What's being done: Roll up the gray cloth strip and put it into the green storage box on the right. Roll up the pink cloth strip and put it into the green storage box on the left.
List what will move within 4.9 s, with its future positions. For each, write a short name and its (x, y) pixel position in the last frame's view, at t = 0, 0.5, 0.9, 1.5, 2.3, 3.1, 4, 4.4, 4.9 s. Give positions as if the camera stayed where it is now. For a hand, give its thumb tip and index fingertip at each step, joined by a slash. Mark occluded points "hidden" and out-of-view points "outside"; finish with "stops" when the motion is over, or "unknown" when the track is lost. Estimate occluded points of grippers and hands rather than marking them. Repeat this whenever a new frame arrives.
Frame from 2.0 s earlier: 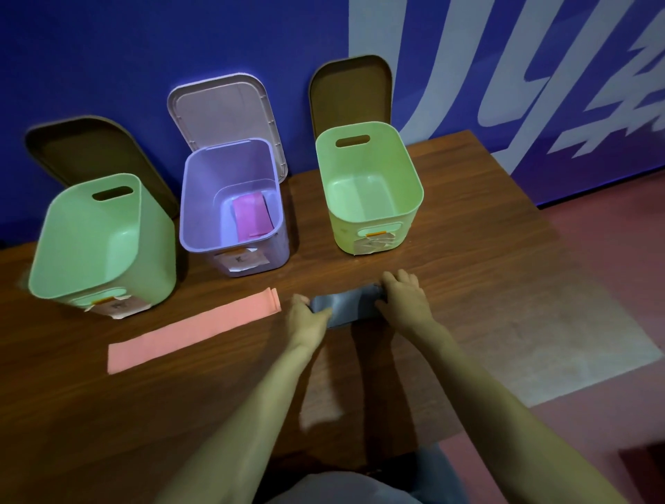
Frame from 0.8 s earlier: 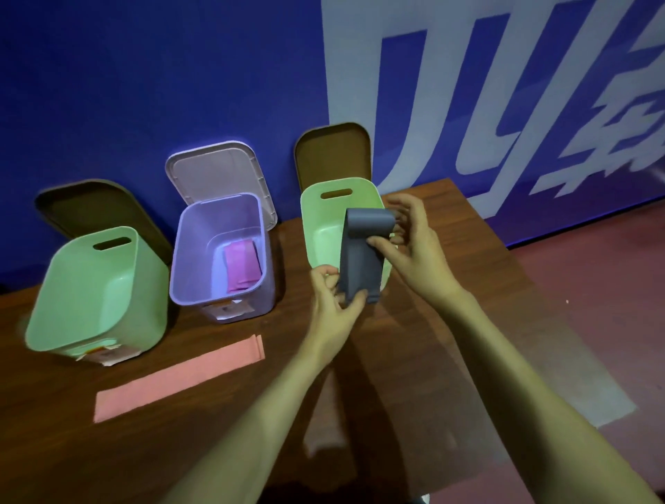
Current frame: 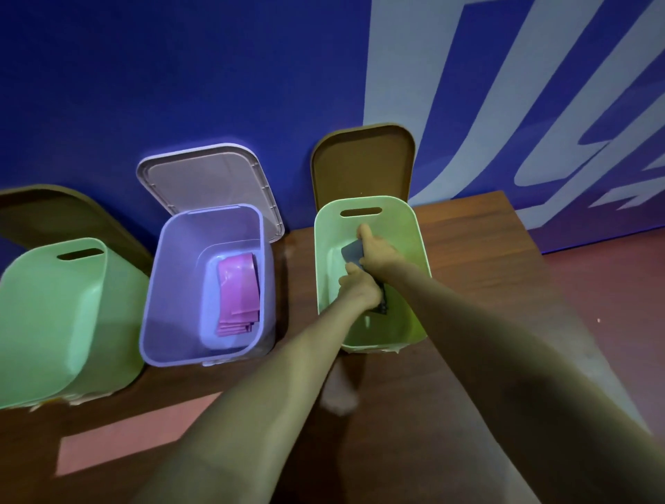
pink cloth strip: (140, 432) (140, 432) (140, 432) (156, 430) (175, 424) (197, 413) (198, 426) (208, 451) outside
left hand: (372, 287)/(348, 269) (368, 298)/(358, 295) (253, 380)/(249, 361) (81, 456)/(55, 440) (93, 451)/(86, 442) (238, 403)/(238, 405) (175, 437)/(171, 433) (211, 459)/(202, 445) outside
right hand: (362, 258)/(362, 238) (375, 258)/(370, 239) (295, 353)/(300, 330) (186, 432)/(183, 408) (247, 403)/(258, 395) (261, 394)/(264, 386) (192, 431)/(185, 415) (198, 455)/(192, 448) outside

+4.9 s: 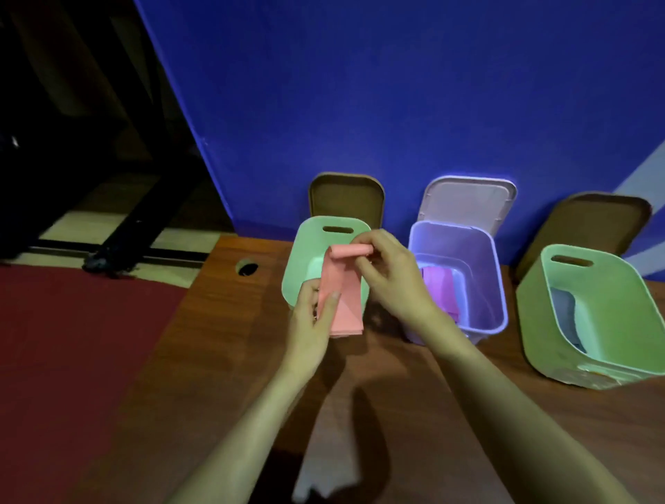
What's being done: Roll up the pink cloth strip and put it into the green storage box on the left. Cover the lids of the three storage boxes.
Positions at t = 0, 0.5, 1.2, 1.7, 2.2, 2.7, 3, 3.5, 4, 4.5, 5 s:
pink cloth strip: (342, 290) (331, 279) (332, 293) (330, 287) (330, 287) (330, 287) hidden hidden hidden hidden hidden
brown box lid: (347, 200) (347, 200) (347, 200) (347, 200) (345, 197) (328, 214) (325, 255) (326, 266) (326, 264) (329, 271) (330, 273)
left hand: (338, 290)/(334, 286) (325, 294)/(322, 285) (326, 279)/(325, 278) (314, 249)/(318, 243) (317, 200)/(308, 187) (284, 206)/(287, 210) (295, 282)/(292, 252) (296, 289)/(287, 264) (296, 298)/(286, 266) (298, 291)/(298, 278) (306, 263)/(302, 236)
right hand: (360, 257)/(352, 249) (338, 256)/(339, 256) (332, 258)/(333, 246) (360, 254)/(362, 239) (371, 214)/(385, 195) (377, 216)/(371, 213) (343, 275)/(361, 255) (339, 296)/(361, 273) (342, 301)/(357, 277) (353, 299)/(359, 280) (352, 247)/(358, 232)

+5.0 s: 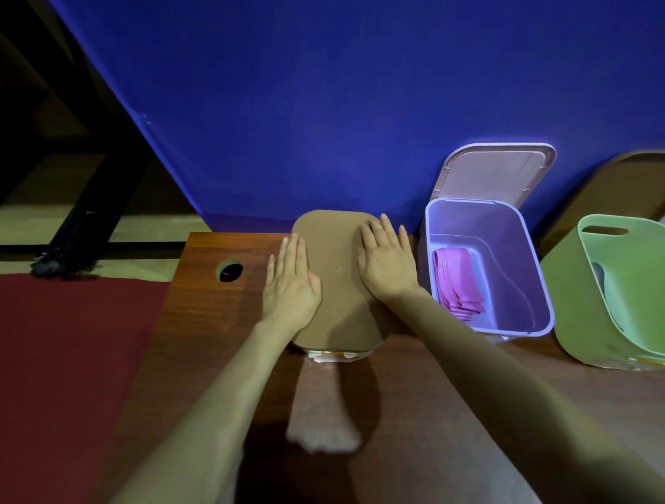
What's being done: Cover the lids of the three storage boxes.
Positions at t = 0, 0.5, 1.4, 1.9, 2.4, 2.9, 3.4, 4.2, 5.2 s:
lavender box lid: (492, 175) (492, 175) (489, 175) (489, 175) (482, 179) (519, 228) (502, 286) (496, 284) (504, 293)
left hand: (307, 271)/(298, 236) (318, 250)/(304, 230) (436, 207)/(427, 190) (426, 247)/(419, 249) (433, 258)/(430, 253) (434, 280)/(435, 290) (467, 291)/(449, 288) (459, 289)/(445, 272) (464, 306)/(449, 280)
right hand: (361, 244)/(365, 222) (348, 244)/(362, 219) (530, 192)/(532, 160) (504, 180)/(514, 163) (505, 154)/(507, 155) (532, 251)/(526, 235) (522, 368)/(515, 361) (565, 344)/(572, 313) (569, 359)/(576, 320)

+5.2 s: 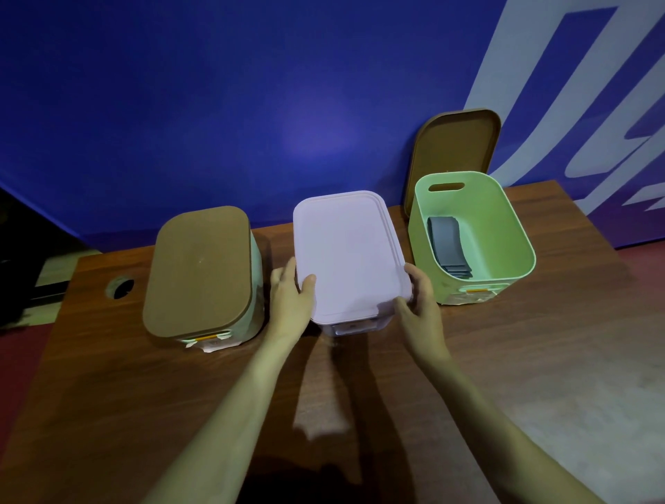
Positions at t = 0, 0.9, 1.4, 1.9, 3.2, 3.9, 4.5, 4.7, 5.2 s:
lavender box lid: (349, 256) (348, 255) (350, 257) (344, 246) (331, 240) stops
brown box lid: (454, 147) (454, 147) (454, 147) (454, 147) (466, 143) (474, 197) (488, 232) (487, 233) (481, 230)
left hand: (309, 273)/(299, 253) (365, 262)/(348, 233) (372, 263)/(348, 233) (381, 264)/(341, 221) (420, 158)/(420, 156) (419, 242)/(422, 234) (452, 251)/(429, 234) (451, 253)/(425, 235) (452, 250)/(427, 226)
right hand: (397, 300)/(401, 266) (408, 266)/(406, 257) (378, 202)/(377, 190) (374, 193)/(373, 178) (517, 122)/(508, 123) (516, 203)/(525, 201) (531, 264)/(526, 247) (533, 258)/(531, 238) (522, 247)/(521, 223)

